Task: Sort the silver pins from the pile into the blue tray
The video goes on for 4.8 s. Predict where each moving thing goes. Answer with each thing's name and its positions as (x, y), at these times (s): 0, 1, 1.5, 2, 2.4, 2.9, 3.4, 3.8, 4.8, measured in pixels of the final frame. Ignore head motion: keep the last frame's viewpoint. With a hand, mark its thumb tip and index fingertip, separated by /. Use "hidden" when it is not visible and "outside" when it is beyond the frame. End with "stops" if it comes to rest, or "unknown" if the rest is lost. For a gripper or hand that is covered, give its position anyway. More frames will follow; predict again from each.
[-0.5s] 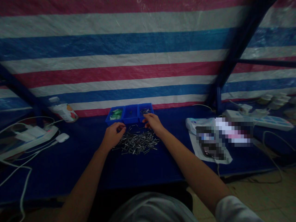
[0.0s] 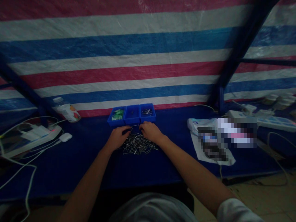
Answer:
silver pin: hidden (138, 115) (153, 113) (151, 113) (150, 114) (149, 112) hidden hidden hidden
left hand: (130, 131)/(133, 128) (131, 132)/(133, 130) (131, 132)/(133, 130) (130, 131)/(132, 130) (130, 131)/(132, 129) (128, 127)/(129, 125) (121, 123)/(120, 117) (127, 127)/(129, 124) (127, 126)/(128, 122)
right hand: (143, 129)/(139, 130) (142, 112)/(142, 113) (154, 111)/(155, 114) (154, 111)/(152, 115) (151, 111)/(150, 115) (147, 113)/(147, 119) (205, 139)/(209, 146) (185, 120)/(181, 125) (147, 132)/(142, 131)

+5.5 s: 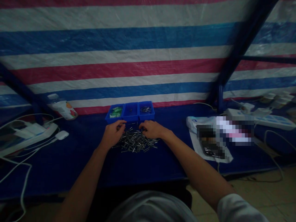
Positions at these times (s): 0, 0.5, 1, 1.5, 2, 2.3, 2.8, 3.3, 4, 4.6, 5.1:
silver pin: hidden hidden hidden (136, 121) (148, 110) hidden hidden hidden hidden hidden hidden
silver pin: hidden hidden hidden hidden hidden hidden hidden hidden (131, 126) (141, 119) (144, 118)
left hand: (125, 125)/(127, 122) (125, 125)/(127, 122) (127, 126)/(128, 123) (128, 126)/(129, 124) (127, 126)/(128, 124) (127, 126)/(128, 123) (127, 126)/(128, 124) (128, 127)/(129, 124) (130, 128)/(131, 129) (128, 124)/(129, 126) (128, 125)/(129, 126)
right hand: (144, 131)/(139, 129) (145, 133)/(139, 130) (144, 127)/(138, 126) (139, 121)/(135, 119) (149, 107)/(150, 112) (143, 118)/(142, 114) (139, 130)/(137, 130) (139, 130)/(138, 131) (133, 126)/(130, 124) (143, 112)/(145, 118) (146, 112)/(145, 115)

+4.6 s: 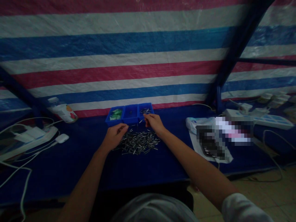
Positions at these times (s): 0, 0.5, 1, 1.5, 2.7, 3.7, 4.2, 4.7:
left hand: (128, 126)/(129, 128) (129, 127)/(129, 128) (129, 128)/(129, 128) (128, 129)/(129, 129) (135, 131)/(135, 128) (133, 128)/(134, 127) (132, 127)/(134, 127) (135, 125)/(138, 122)
right hand: (143, 114)/(145, 120) (146, 114)/(145, 117) (144, 115)/(145, 113) (178, 133)/(179, 132) (142, 127)/(139, 129) (153, 110)/(153, 114) (144, 118)/(145, 121) (143, 124)/(140, 121)

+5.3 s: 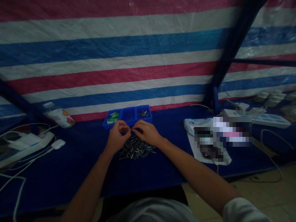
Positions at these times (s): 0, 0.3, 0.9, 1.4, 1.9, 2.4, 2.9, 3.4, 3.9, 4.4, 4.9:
silver pin: (131, 129) (131, 130) (136, 122) (145, 113) hidden hidden hidden hidden hidden hidden hidden
left hand: (130, 131)/(126, 126) (131, 130)/(126, 127) (127, 128)/(127, 127) (130, 131)/(130, 131) (131, 135)/(132, 134) (131, 136)/(133, 136) (130, 136)/(133, 136) (133, 134)/(134, 135) (132, 132)/(132, 134) (131, 131)/(131, 133) (129, 131)/(129, 132)
right hand: (134, 131)/(132, 130) (134, 133)/(132, 131) (138, 120)/(137, 118) (145, 114)/(147, 120) (135, 138)/(135, 134) (136, 137)/(135, 137) (137, 136)/(134, 136) (137, 132)/(134, 134) (136, 133)/(131, 130) (134, 131)/(129, 129) (134, 123)/(134, 122)

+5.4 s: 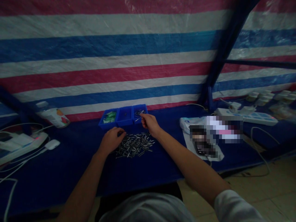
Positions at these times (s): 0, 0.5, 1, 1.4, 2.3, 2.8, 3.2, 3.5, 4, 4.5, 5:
silver pin: (138, 119) (141, 113) (142, 113) (143, 112) hidden hidden hidden hidden hidden hidden hidden
silver pin: hidden hidden hidden hidden hidden (126, 128) (129, 119) (140, 118) hidden hidden hidden
left hand: (126, 132)/(125, 133) (126, 133)/(126, 134) (127, 133)/(127, 135) (126, 134)/(127, 135) (125, 126)/(125, 123) (125, 127)/(122, 127) (118, 122)/(120, 123) (121, 130)/(120, 132) (122, 137)/(125, 134) (123, 137)/(128, 134) (125, 137)/(128, 135)
right hand: (140, 114)/(142, 119) (140, 114)/(141, 118) (142, 113)/(143, 119) (144, 112)/(144, 118) (127, 132)/(126, 129) (128, 127)/(127, 129) (133, 119)/(133, 120) (139, 115)/(142, 121) (133, 129)/(133, 128) (135, 135)/(132, 135) (136, 133)/(131, 132)

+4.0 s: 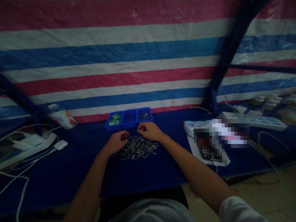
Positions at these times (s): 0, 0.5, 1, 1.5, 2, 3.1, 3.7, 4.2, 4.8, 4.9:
left hand: (127, 139)/(130, 136) (128, 139)/(133, 136) (130, 139)/(133, 137) (130, 133)/(133, 134) (127, 130)/(131, 130) (127, 128)/(130, 129) (128, 129)/(131, 129) (129, 129)/(133, 129) (133, 130)/(136, 129) (132, 129)/(135, 128)
right hand: (138, 130)/(138, 130) (140, 137)/(137, 137) (141, 135)/(136, 134) (146, 131)/(142, 130) (144, 131)/(142, 132) (146, 114)/(148, 120) (145, 116)/(146, 121) (136, 128)/(135, 125) (134, 135)/(129, 127) (135, 134)/(130, 127)

